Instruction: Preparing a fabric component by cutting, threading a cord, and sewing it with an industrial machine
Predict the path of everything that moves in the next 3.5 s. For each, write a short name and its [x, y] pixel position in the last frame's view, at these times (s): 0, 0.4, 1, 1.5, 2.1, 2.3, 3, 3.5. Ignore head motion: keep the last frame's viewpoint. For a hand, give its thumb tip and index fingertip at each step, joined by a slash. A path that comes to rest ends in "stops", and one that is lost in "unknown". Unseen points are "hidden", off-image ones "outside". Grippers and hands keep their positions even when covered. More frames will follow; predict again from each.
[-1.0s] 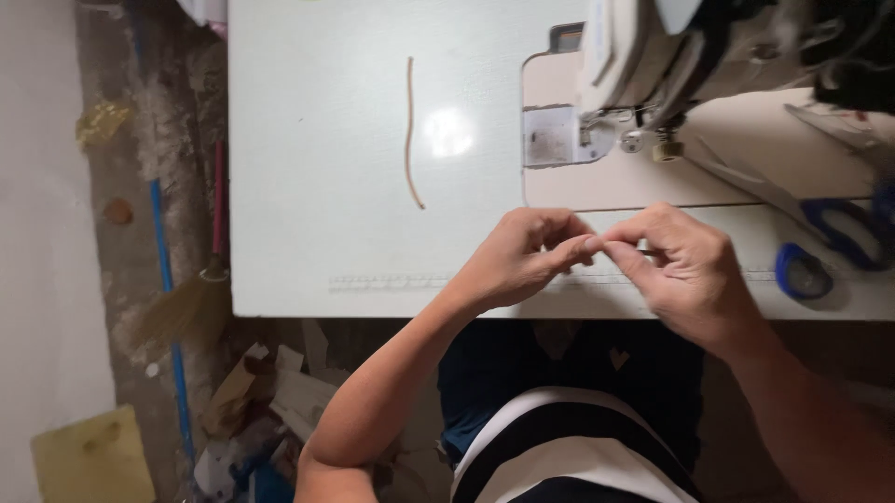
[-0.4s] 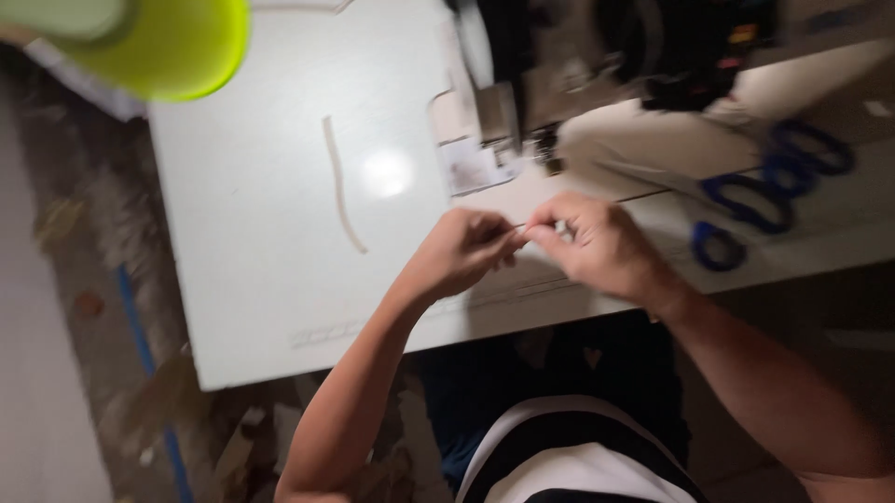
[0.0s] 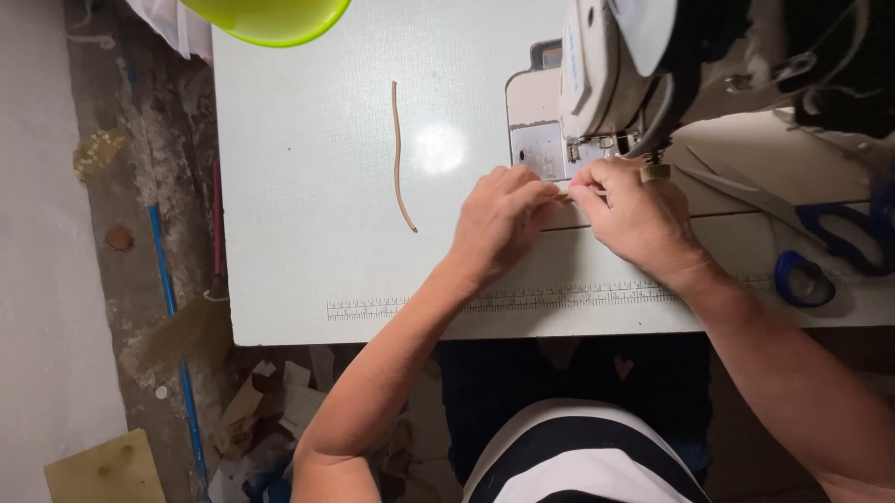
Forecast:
tan cord: [568, 196] [573, 192] [573, 179] [583, 177] [594, 175] [598, 174] [690, 201] [694, 202]
left hand: [551, 200]/[553, 196] [558, 199]/[559, 196] [557, 200]/[558, 198] [559, 185]/[565, 176] [573, 193]/[568, 163] [574, 194]/[569, 163] [574, 199]/[571, 158] [574, 202]/[571, 163]
right hand: [577, 190]/[582, 188] [582, 196]/[573, 183] [589, 174]/[595, 168] [603, 177]/[613, 170] [622, 177]/[629, 168] [618, 165]/[624, 155] unknown

